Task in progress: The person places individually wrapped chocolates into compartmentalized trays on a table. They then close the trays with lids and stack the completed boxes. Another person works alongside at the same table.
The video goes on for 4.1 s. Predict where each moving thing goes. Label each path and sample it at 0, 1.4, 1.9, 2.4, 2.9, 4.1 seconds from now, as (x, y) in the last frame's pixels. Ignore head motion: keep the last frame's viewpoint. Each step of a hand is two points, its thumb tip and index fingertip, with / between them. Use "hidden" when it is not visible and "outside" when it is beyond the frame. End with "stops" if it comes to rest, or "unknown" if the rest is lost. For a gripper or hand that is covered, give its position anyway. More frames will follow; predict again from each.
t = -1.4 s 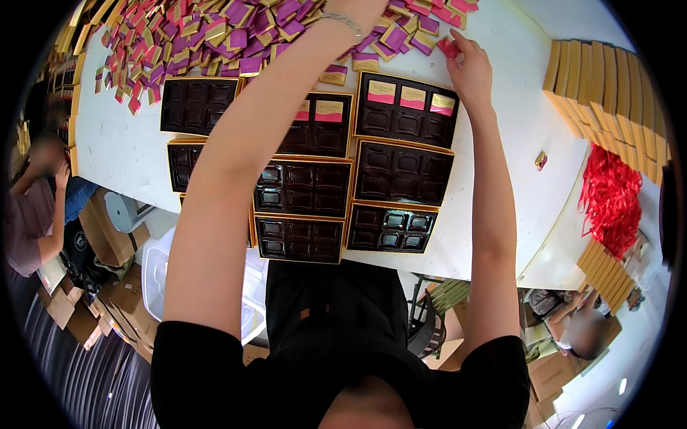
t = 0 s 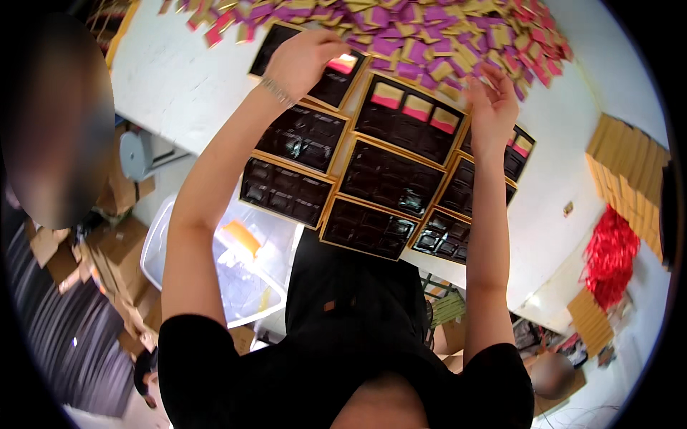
pink and gold wrapped chocolate: hidden (341, 34) (305, 50) (311, 48) stops
pink and gold wrapped chocolate: hidden (247, 34) (247, 34) (241, 47) (236, 60) (283, 39)
pink and gold wrapped chocolate: (213, 36) (213, 36) (216, 37) (219, 37) (226, 47) (271, 90)
left hand: (329, 56)/(343, 45) (326, 91)/(318, 48) (250, 46)/(233, 26) (220, 49)/(210, 36) (209, 54)/(207, 43) (246, 101)/(246, 80)
right hand: (476, 77)/(482, 67) (352, 36)/(346, 31) (311, 32)/(300, 25) (247, 48)/(245, 38) (245, 55)/(247, 42) (291, 59)/(291, 37)

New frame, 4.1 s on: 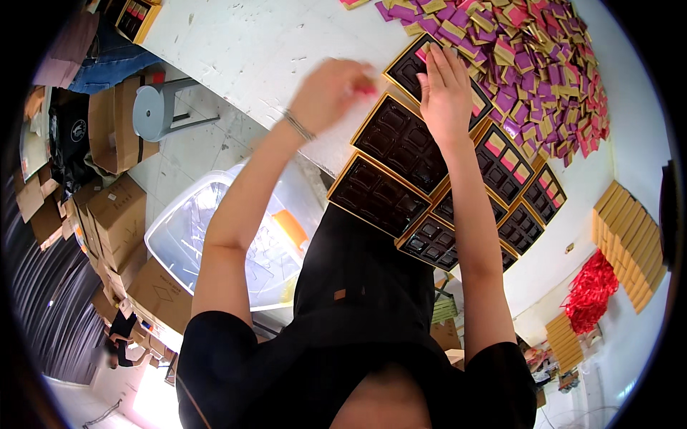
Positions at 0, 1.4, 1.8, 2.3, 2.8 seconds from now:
pink and gold wrapped chocolate: (364, 86) (410, 123) stops
pink and gold wrapped chocolate: hidden (313, 57) (311, 70) (351, 88) (391, 109)
pink and gold wrapped chocolate: hidden (359, 29) (397, 80) (439, 154) (433, 147)
left hand: (362, 96)/(373, 76) (317, 64)/(314, 43) (321, 81)/(318, 59) (411, 151)/(428, 133) (398, 180)/(420, 135)
right hand: (419, 72)/(429, 53) (367, 26)/(353, 10) (360, 35)/(351, 27) (436, 164)/(443, 145) (415, 189)/(436, 149)

